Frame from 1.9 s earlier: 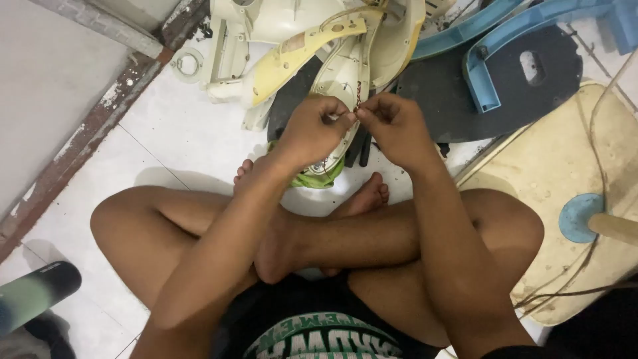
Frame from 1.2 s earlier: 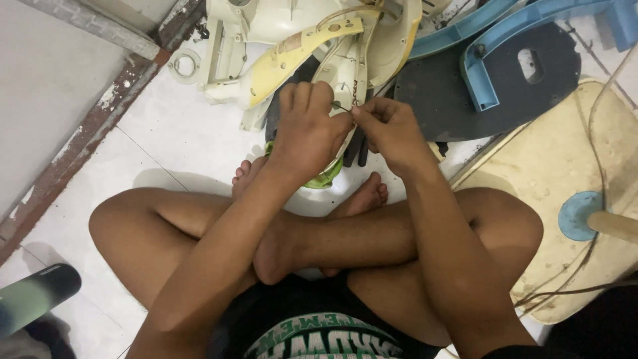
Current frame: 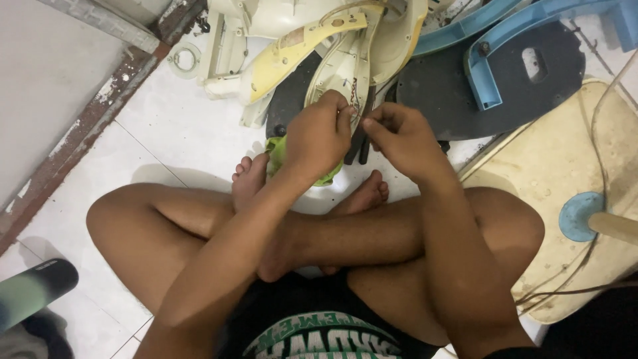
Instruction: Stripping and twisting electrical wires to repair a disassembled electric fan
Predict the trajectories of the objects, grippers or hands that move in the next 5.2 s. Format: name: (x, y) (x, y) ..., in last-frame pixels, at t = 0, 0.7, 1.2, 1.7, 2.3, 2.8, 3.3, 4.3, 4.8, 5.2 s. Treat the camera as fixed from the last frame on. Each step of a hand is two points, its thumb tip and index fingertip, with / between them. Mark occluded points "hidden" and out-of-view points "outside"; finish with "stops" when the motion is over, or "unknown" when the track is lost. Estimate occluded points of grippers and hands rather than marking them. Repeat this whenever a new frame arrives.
thin twisted electrical wires: (355, 108) (358, 107) (359, 110) (361, 109) (361, 113) (362, 109) (363, 103) (421, 94) (415, 43) (371, 96)
left hand: (351, 111)/(343, 116) (352, 109)/(357, 114) (352, 116)/(357, 117) (352, 125)/(357, 127) (363, 128)/(347, 124) (332, 127)/(339, 100) (317, 104)/(320, 99) (235, 211)/(244, 205) (181, 262)/(188, 249) (184, 327)/(198, 312)
right hand: (367, 123)/(365, 131) (386, 122)/(379, 137) (359, 120)/(363, 117) (364, 114)/(363, 116) (361, 117)/(359, 123) (365, 114)/(362, 115) (364, 107)/(358, 108) (422, 96)/(422, 103) (418, 39)/(416, 46) (368, 98)/(373, 105)

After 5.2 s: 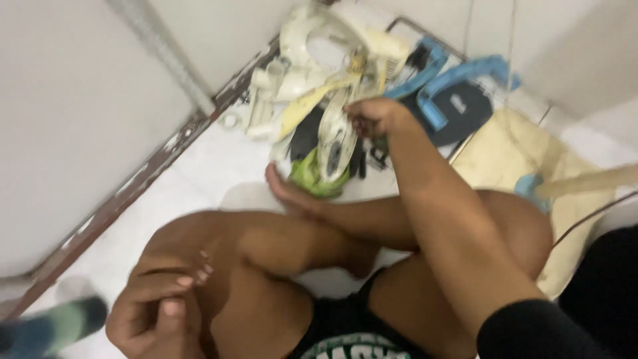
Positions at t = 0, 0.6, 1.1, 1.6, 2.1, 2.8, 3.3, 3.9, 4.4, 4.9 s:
thin twisted electrical wires: (348, 108) (349, 163) (347, 151) (345, 158) (350, 146) (347, 149) (342, 147) (345, 152) (339, 154) (345, 149)
left hand: (177, 299)/(190, 286) (343, 169)/(338, 152) (339, 158)/(336, 156) (336, 170)/(336, 169) (343, 165)/(347, 173) (343, 173)/(329, 157) (335, 153)/(336, 156) (343, 152)/(340, 158) (337, 150)/(338, 156) (333, 161)/(336, 158)
right hand: (346, 110)/(350, 116) (346, 167)/(349, 169) (345, 158)/(348, 158) (350, 163)/(349, 160) (351, 150)/(351, 148) (351, 154)/(350, 153) (347, 156)/(344, 154) (345, 165)/(346, 171) (335, 171)/(338, 169) (351, 159)/(349, 144)

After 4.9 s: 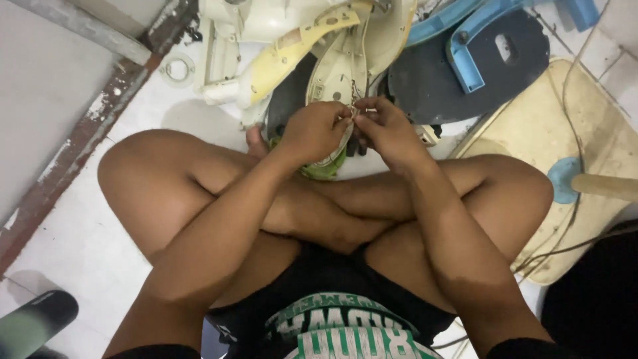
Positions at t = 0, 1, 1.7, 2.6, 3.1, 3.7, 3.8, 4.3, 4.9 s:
left hand: (344, 120)/(346, 120) (350, 119)/(353, 127) (357, 124)/(346, 131) (345, 121)/(344, 119) (331, 119)/(337, 98) (340, 120)/(342, 120) (341, 112)/(346, 109) (349, 112)/(348, 119) (350, 109)/(349, 118)
right hand: (361, 119)/(358, 107) (362, 112)/(357, 112) (359, 112)/(356, 118) (355, 119)/(352, 121) (356, 117)/(350, 118) (358, 118)/(350, 117) (358, 116)/(350, 114) (362, 119)/(358, 117) (352, 130)/(348, 134)

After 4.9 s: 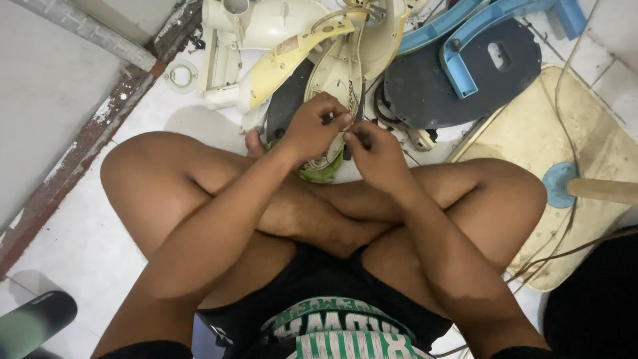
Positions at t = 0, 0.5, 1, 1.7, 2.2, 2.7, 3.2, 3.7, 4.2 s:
left hand: (347, 115)/(346, 123) (341, 112)/(343, 120) (344, 120)/(345, 125) (343, 117)/(331, 123) (343, 120)/(345, 127) (346, 123)/(343, 129) (343, 125)/(339, 129) (339, 125)/(347, 124) (343, 126)/(344, 114)
right hand: (349, 135)/(345, 139) (363, 124)/(360, 125) (354, 123)/(355, 119) (351, 117)/(352, 118) (348, 115)/(348, 114) (345, 118)/(344, 116) (345, 121)/(345, 117) (341, 123)/(342, 129) (348, 125)/(343, 124)

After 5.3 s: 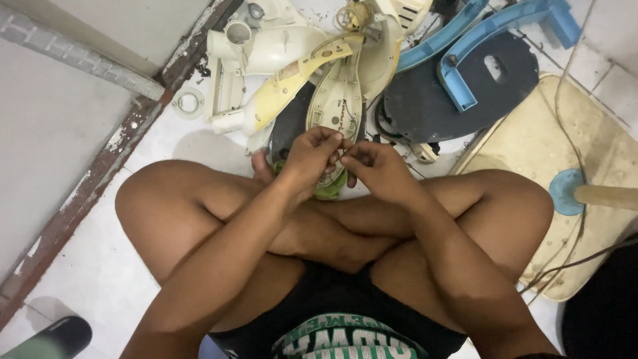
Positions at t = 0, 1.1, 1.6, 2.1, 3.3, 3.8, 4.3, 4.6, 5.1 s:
left hand: (336, 136)/(343, 139) (338, 144)/(341, 147) (333, 147)/(338, 146) (337, 142)/(334, 141) (326, 132)/(331, 137) (337, 139)/(334, 139) (338, 141)/(332, 142) (326, 131)/(326, 132) (328, 128)/(330, 131)
right hand: (343, 161)/(342, 166) (345, 147)/(345, 153) (345, 152)/(341, 140) (351, 149)/(347, 151) (340, 135)/(340, 137) (341, 137)/(339, 139) (345, 142)/(342, 141) (354, 137)/(349, 136) (351, 142)/(348, 139)

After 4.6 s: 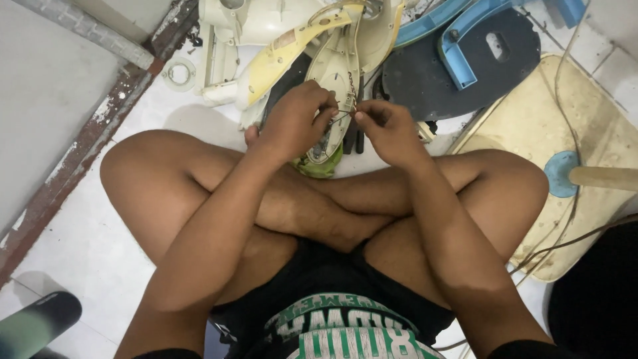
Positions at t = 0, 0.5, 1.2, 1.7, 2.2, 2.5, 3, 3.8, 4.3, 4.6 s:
thin twisted electrical wires: (353, 110) (354, 111) (350, 122) (371, 123) (381, 115) (381, 107) (384, 102) (362, 116) (355, 119) (351, 124)
left hand: (333, 105)/(332, 107) (334, 103)/(336, 107) (336, 148)/(345, 140) (365, 154)/(361, 158) (354, 135)/(360, 128) (330, 99)/(325, 92) (343, 119)/(347, 108) (354, 117)/(355, 117) (350, 121)/(350, 121) (345, 124)/(342, 121)
right hand: (361, 114)/(355, 113) (357, 119)/(353, 116) (352, 130)/(348, 129) (377, 127)/(374, 127) (386, 119)/(381, 119) (390, 118)/(384, 116) (387, 110)/(380, 108) (363, 124)/(361, 126) (356, 130)/(356, 129) (356, 140)/(354, 130)

